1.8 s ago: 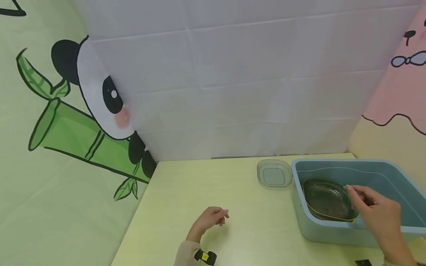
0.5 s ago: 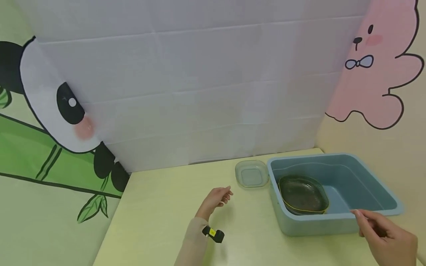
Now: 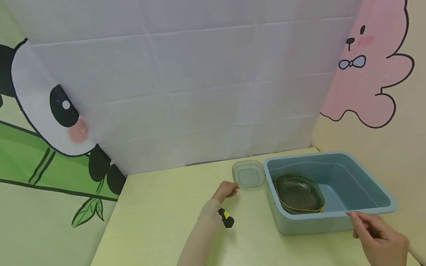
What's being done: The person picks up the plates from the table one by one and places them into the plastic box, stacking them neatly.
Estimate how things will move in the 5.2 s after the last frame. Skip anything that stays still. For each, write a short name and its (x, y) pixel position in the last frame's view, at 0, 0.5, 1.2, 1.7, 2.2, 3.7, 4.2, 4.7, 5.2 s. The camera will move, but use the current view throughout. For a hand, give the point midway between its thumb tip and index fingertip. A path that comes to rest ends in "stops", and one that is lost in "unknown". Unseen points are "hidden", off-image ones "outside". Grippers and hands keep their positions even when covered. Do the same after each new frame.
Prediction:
translucent green plate with gold rim: (248, 174) (249, 174) (243, 172) (227, 176) (218, 187) (223, 217) (226, 219) (228, 219) (228, 213)
left hand: (232, 186) (234, 185) (229, 186) (213, 194) (203, 210) (202, 239) (205, 241) (207, 242) (198, 241)
right hand: (343, 213) (326, 215) (317, 218) (302, 217) (290, 219) (245, 216) (247, 220) (248, 220) (250, 213)

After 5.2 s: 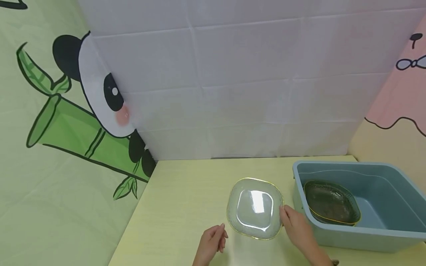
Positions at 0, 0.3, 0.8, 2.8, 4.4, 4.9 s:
translucent green plate with gold rim: (255, 208) (259, 201) (276, 190) hidden hidden hidden
left hand: (220, 231) (222, 233) (224, 236) (221, 241) stops
right hand: (275, 213) (282, 206) (298, 194) unknown

